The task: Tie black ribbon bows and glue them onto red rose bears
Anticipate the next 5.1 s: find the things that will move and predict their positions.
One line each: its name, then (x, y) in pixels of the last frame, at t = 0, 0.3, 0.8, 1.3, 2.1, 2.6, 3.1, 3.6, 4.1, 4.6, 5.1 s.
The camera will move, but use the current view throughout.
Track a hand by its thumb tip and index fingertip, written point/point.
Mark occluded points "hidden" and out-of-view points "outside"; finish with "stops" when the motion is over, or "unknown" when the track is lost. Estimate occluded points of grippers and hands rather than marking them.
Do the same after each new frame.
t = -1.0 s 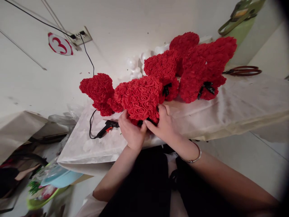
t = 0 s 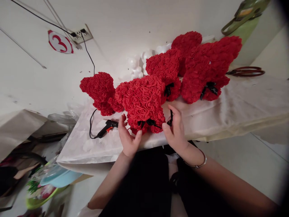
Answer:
red rose bear with black bow: (143, 102) (143, 104) (148, 103) (147, 105) (229, 81) outside (259, 64) (262, 65) stops
black ribbon bow: (171, 118) (165, 122) hidden hidden hidden hidden hidden (261, 108) (174, 119) (154, 117) (153, 116)
left hand: (141, 131)/(123, 116) (147, 131)/(124, 115) (148, 134)/(133, 117) (147, 132)/(133, 115) (142, 132)/(132, 116) (147, 133)/(143, 118) unknown
right hand: (162, 124)/(169, 106) (152, 129)/(166, 109) (158, 125)/(164, 113) (157, 125)/(161, 116) unknown

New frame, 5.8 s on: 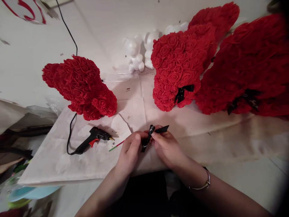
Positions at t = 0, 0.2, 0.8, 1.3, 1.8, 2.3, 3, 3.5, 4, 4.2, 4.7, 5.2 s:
black ribbon bow: (150, 135) (152, 133) (152, 137) (150, 135) (148, 137) (147, 138) (150, 140) (152, 142) (152, 142) (151, 142) (148, 139) (148, 140)
left hand: (143, 136)/(150, 139) (153, 142)/(151, 137) (145, 134)/(148, 147) (149, 136)/(151, 143) (148, 138)/(146, 140) (146, 138)/(144, 143) (150, 141)/(149, 145) (150, 145)/(150, 147) (147, 139)/(149, 145) (152, 143)/(150, 146) (148, 141)/(148, 144) (148, 141)/(147, 145)
right hand: (151, 133)/(153, 132) (153, 132)/(156, 131) (149, 135)/(151, 138) (154, 130)/(152, 134) (149, 136)/(150, 137) (159, 127)/(156, 135) (152, 135)/(152, 137) (152, 136)/(154, 138) (152, 133)/(155, 138) (151, 134)/(154, 138) (156, 141)/(157, 137) (152, 141)/(152, 144)

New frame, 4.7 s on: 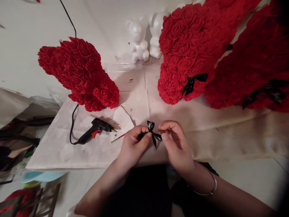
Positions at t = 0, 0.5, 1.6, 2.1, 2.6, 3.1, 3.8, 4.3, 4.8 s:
left hand: (152, 133)/(152, 136) (152, 134)/(150, 138) (150, 133)/(148, 137) (147, 132)/(147, 133) (150, 134)/(149, 134) (152, 137)/(153, 138) (150, 135)/(149, 134) (146, 133)/(145, 131) (146, 130)/(149, 139)
right hand: (161, 134)/(161, 129) (156, 134)/(156, 137) (160, 133)/(160, 135) (156, 136)/(158, 137) (156, 133)/(155, 134) (157, 133)/(156, 137) (161, 134)/(159, 138) (169, 129)/(165, 127) (157, 132)/(155, 133)

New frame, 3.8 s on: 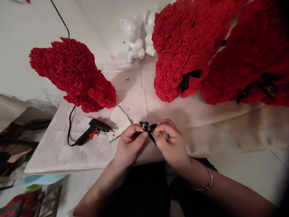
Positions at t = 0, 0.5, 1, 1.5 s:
left hand: (147, 134)/(146, 133) (142, 132)/(142, 130) (143, 129)/(146, 138) (146, 131)/(146, 134)
right hand: (157, 132)/(155, 137) (165, 127)/(161, 125) (153, 130)/(152, 131) (157, 128)/(152, 131)

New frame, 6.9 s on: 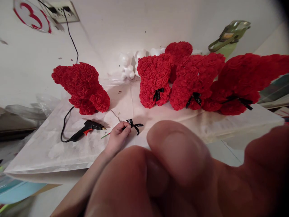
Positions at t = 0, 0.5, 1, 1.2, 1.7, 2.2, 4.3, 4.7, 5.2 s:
black ribbon bow: hidden hidden (126, 124) (127, 123) (133, 128) (134, 132) (136, 137) (132, 146) (127, 140)

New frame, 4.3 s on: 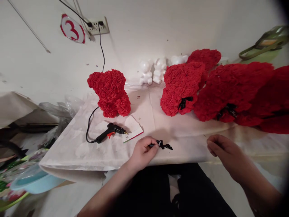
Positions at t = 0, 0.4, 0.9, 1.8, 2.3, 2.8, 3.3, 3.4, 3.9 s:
black ribbon bow: (162, 145) (159, 154) (153, 147) stops
left hand: (158, 145)/(157, 149) (152, 155)/(154, 157) (146, 146)/(146, 144) stops
right hand: (207, 142)/(211, 148) (160, 133)/(158, 129) (146, 129)/(146, 131) (146, 131)/(146, 133) (141, 121)/(143, 123) (139, 120)/(145, 124) (135, 107)/(138, 112) (136, 105)/(139, 110) (135, 118)/(139, 121)

